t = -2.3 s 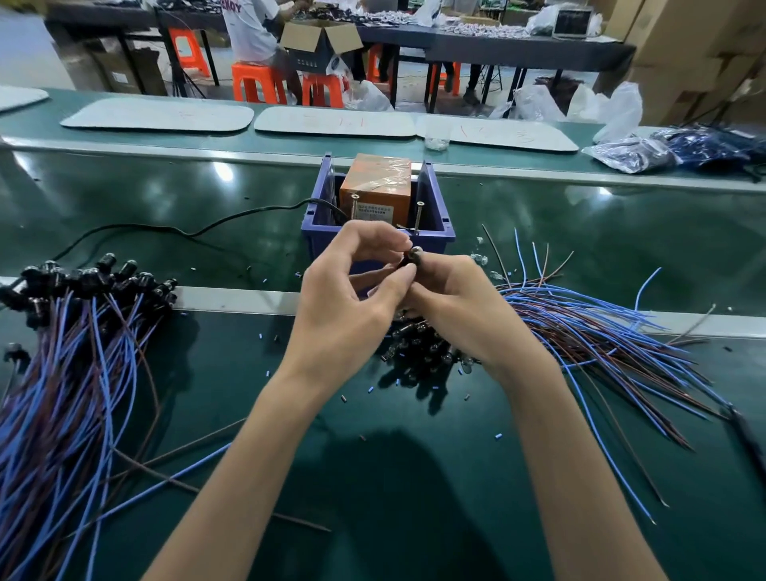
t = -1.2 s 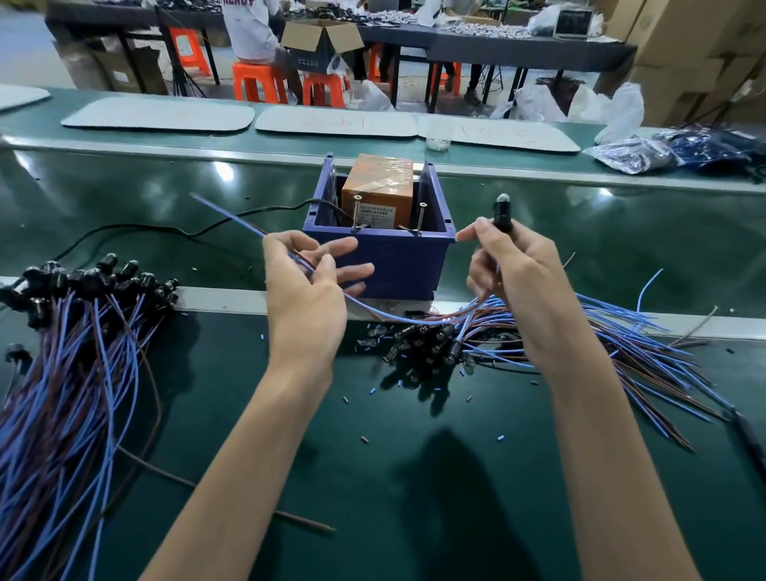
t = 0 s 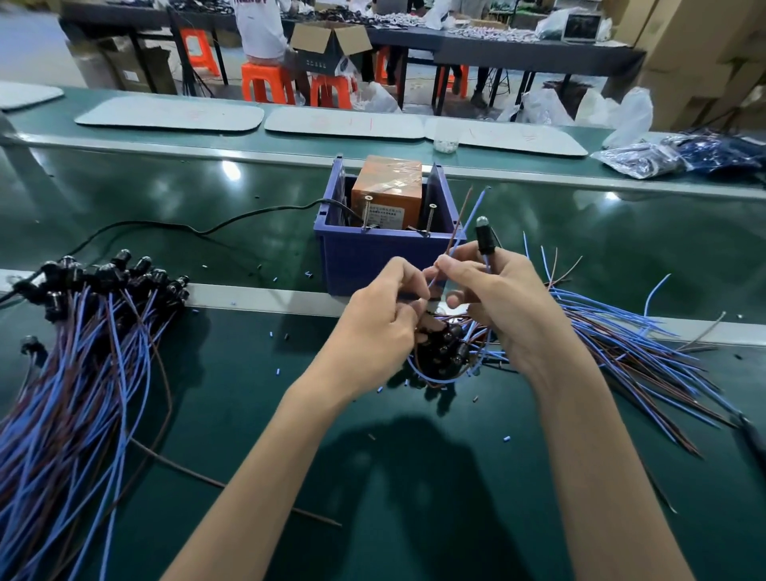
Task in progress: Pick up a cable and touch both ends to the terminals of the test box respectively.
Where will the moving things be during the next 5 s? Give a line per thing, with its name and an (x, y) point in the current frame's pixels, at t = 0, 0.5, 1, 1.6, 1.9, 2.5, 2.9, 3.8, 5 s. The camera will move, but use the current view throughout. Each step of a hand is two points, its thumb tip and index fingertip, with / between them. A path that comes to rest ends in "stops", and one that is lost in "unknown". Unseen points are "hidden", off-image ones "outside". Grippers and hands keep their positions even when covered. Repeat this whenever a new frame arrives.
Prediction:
blue and brown cable with black bulb socket: (433, 381) (433, 376) (433, 375) (441, 338) (439, 337) (434, 351) (434, 357) stops
left hand: (408, 303)/(423, 303) (421, 299)/(430, 283) (422, 302)/(424, 284) (363, 253)/(359, 218) (338, 277)/(343, 241) (338, 280)/(347, 242) (348, 280)/(364, 245) (355, 280)/(379, 245) (357, 279)/(382, 249)
right hand: (435, 259)/(444, 263) (438, 253)/(442, 264) (430, 257)/(436, 264) (479, 251)/(465, 249) (476, 256)/(475, 227) (458, 269)/(443, 248) (459, 273)/(439, 250) (460, 273)/(435, 252) (458, 272)/(460, 276)

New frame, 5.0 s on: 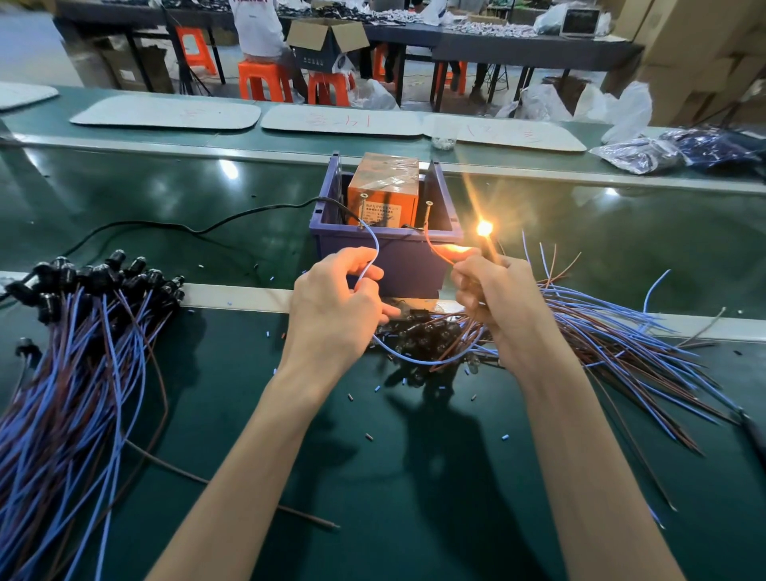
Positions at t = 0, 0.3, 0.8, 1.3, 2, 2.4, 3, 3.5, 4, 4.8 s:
blue and brown cable with black bulb socket: (431, 362) (431, 363) (392, 348) (621, 223) (513, 317) hidden hidden hidden hidden hidden
blue and brown cable with black bulb socket: hidden hidden hidden hidden (218, 389) (247, 392) (340, 356) (361, 287) (378, 299) (416, 381)
small bunch of blue and brown cables: hidden hidden hidden (120, 376) (206, 383) (232, 387) (232, 380) stops
left hand: (353, 279)/(378, 248) (352, 280)/(378, 251) (297, 293)/(301, 297) (205, 292)/(161, 280) (237, 331)/(231, 309) (289, 336)/(283, 312) (401, 272)/(400, 246) (379, 238)/(369, 255) (294, 254)/(257, 241) (361, 252)/(384, 241)
right hand: (455, 270)/(458, 274) (453, 267)/(445, 272) (462, 230)/(436, 265) (612, 203)/(601, 182) (450, 309)/(442, 304) (423, 307)/(422, 302) (371, 320)/(362, 302) (427, 230)/(415, 250) (481, 225)/(472, 239) (460, 240)/(447, 244)

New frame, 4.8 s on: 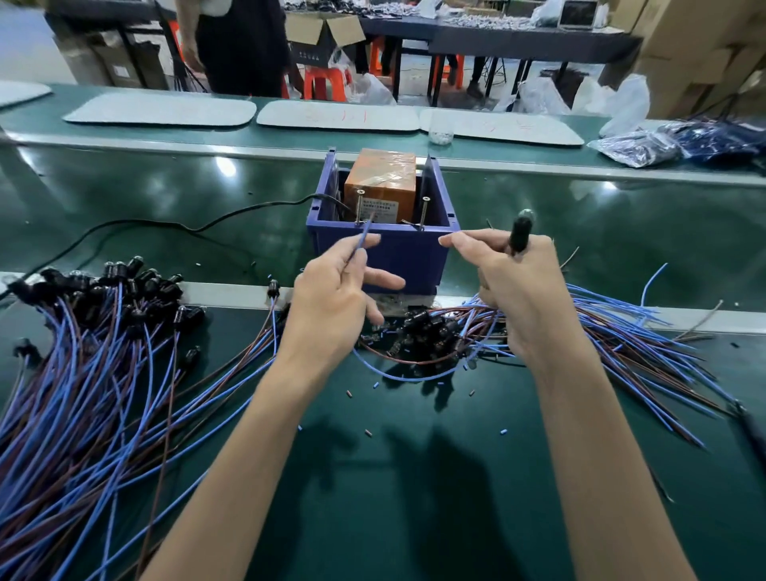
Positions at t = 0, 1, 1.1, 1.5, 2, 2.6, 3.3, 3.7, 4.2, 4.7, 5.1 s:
blue and brown cable with black bulb socket: (413, 376) (422, 381) (418, 373) (421, 371) (423, 350) (426, 342) (422, 349) (423, 353) (423, 357) (423, 359) (416, 356)
left hand: (357, 248)/(380, 237) (378, 232)/(400, 247) (357, 228)/(385, 240) (341, 245)/(355, 218) (331, 255)/(349, 221) (331, 248)/(346, 225) (332, 249)/(345, 228) (332, 249)/(346, 232) (330, 253)/(340, 234) (334, 254)/(341, 236) (340, 267)/(348, 254)
right hand: (456, 235)/(443, 240) (437, 239)/(445, 246) (444, 238)/(440, 240) (461, 241)/(444, 236) (475, 244)/(454, 227) (481, 237)/(459, 218) (471, 232)/(458, 204) (460, 235)/(441, 218) (450, 242)/(431, 256) (449, 248)/(431, 259) (489, 197)/(461, 253)

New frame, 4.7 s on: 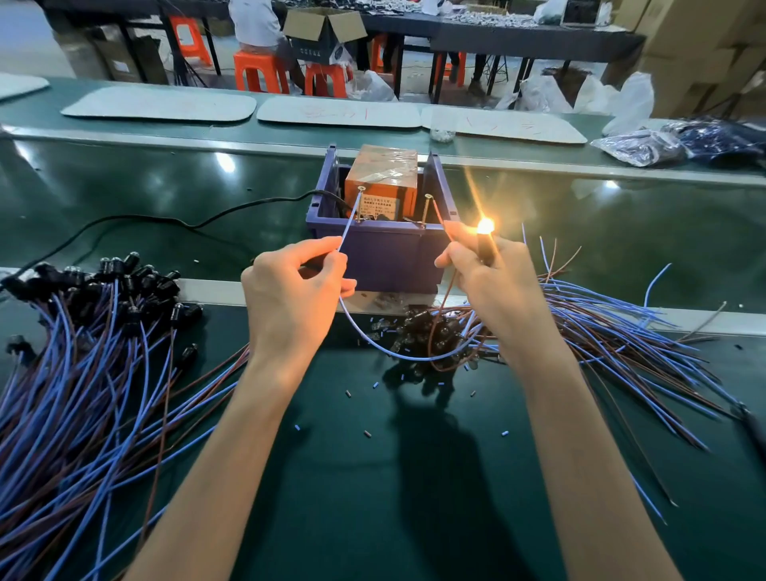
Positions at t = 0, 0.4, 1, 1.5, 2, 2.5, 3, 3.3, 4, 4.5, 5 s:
blue and brown cable with black bulb socket: (425, 359) (418, 357) (554, 195) (529, 242) (509, 304) hidden hidden hidden hidden hidden hidden
blue and brown cable with black bulb socket: hidden hidden (258, 390) (250, 387) (257, 379) (272, 380) (342, 383) (339, 349) (363, 293) (359, 294) (410, 351)
left hand: (335, 252)/(342, 234) (341, 265)/(349, 252) (300, 327)/(274, 331) (294, 332)/(277, 332) (309, 317)/(298, 321) (350, 315)/(335, 315) (414, 296)/(390, 279) (445, 261)/(405, 263) (297, 222)/(263, 225) (269, 234)/(225, 240) (360, 209)/(409, 227)
right hand: (453, 247)/(434, 258) (494, 195)/(464, 252) (621, 155)/(581, 176) (503, 235)/(493, 219) (453, 293)/(448, 291) (459, 299)/(448, 305) (389, 271)/(392, 300) (440, 220)/(426, 241) (501, 197)/(492, 242) (508, 193)/(494, 228) (474, 202)/(455, 236)

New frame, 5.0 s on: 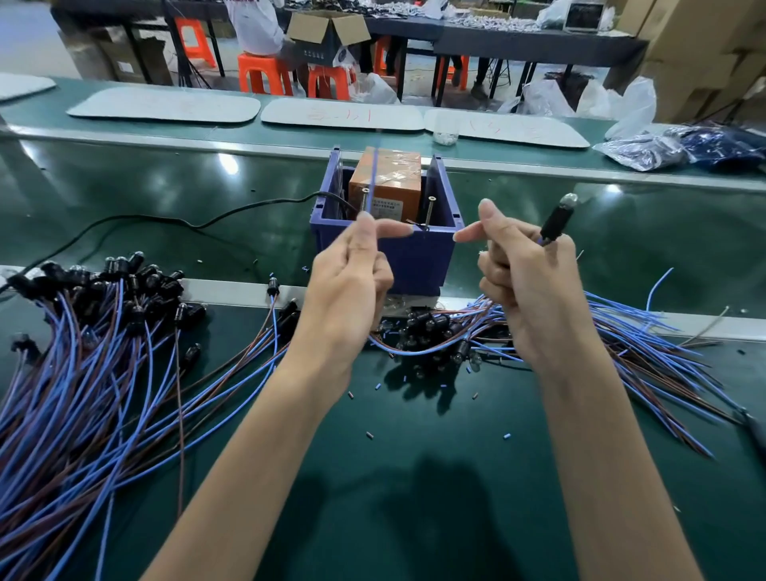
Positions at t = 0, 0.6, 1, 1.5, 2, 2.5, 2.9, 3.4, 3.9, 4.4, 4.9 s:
blue and brown cable with black bulb socket: (413, 352) (419, 372) (421, 375) (428, 349) (434, 334) (432, 337) (431, 340) (429, 343) (428, 347) (427, 350) (424, 354)
left hand: (364, 212)/(412, 230) (418, 246)/(446, 267) (388, 233)/(418, 251) (352, 228)/(361, 222) (339, 239)/(341, 201) (336, 240)/(346, 214) (335, 244)/(344, 216) (336, 247)/(345, 222) (335, 249)/(343, 223) (337, 250)/(346, 225) (339, 252)/(349, 226)
right hand: (477, 206)/(458, 239) (425, 245)/(423, 251) (443, 231)/(435, 249) (492, 235)/(464, 221) (496, 226)/(480, 215) (486, 226)/(473, 218) (477, 228)/(465, 218) (465, 235)/(454, 218) (459, 239)/(447, 219) (448, 245)/(436, 227) (439, 248)/(428, 232)

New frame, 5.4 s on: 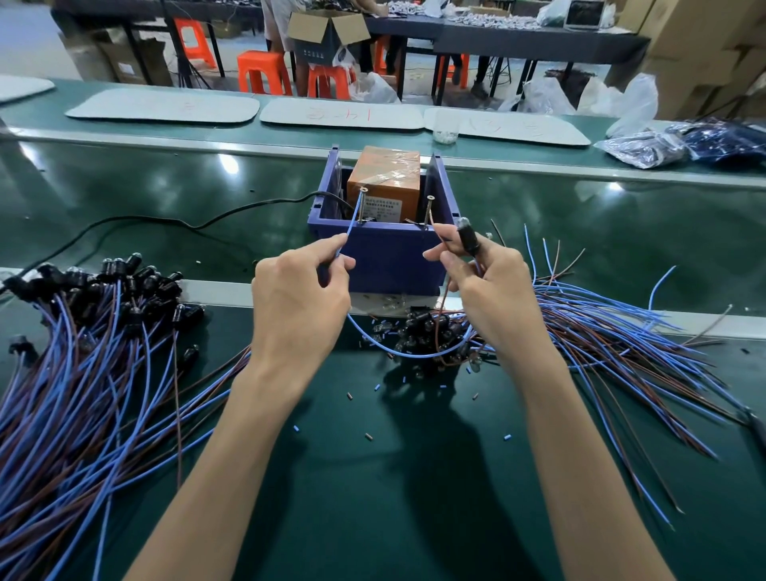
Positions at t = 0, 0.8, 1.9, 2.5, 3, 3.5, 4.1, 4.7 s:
blue and brown cable with black bulb socket: (425, 356) (426, 356) (424, 358) (417, 344) (577, 206) (570, 232) hidden hidden
blue and brown cable with black bulb socket: hidden hidden hidden hidden (255, 374) (257, 384) (269, 342) (350, 262)
left hand: (339, 254)/(348, 229) (338, 254)/(349, 230) (337, 251)/(348, 234) (333, 257)/(338, 244) (302, 325)/(283, 329) (291, 337)/(281, 343) (348, 284)/(339, 290) (353, 230)/(339, 250)
right hand: (446, 252)/(433, 225) (444, 255)/(429, 227) (430, 254)/(412, 253) (498, 207)/(465, 257) (627, 172)/(602, 174) (519, 228)/(508, 207) (439, 269)/(423, 258) (436, 207)/(412, 234)

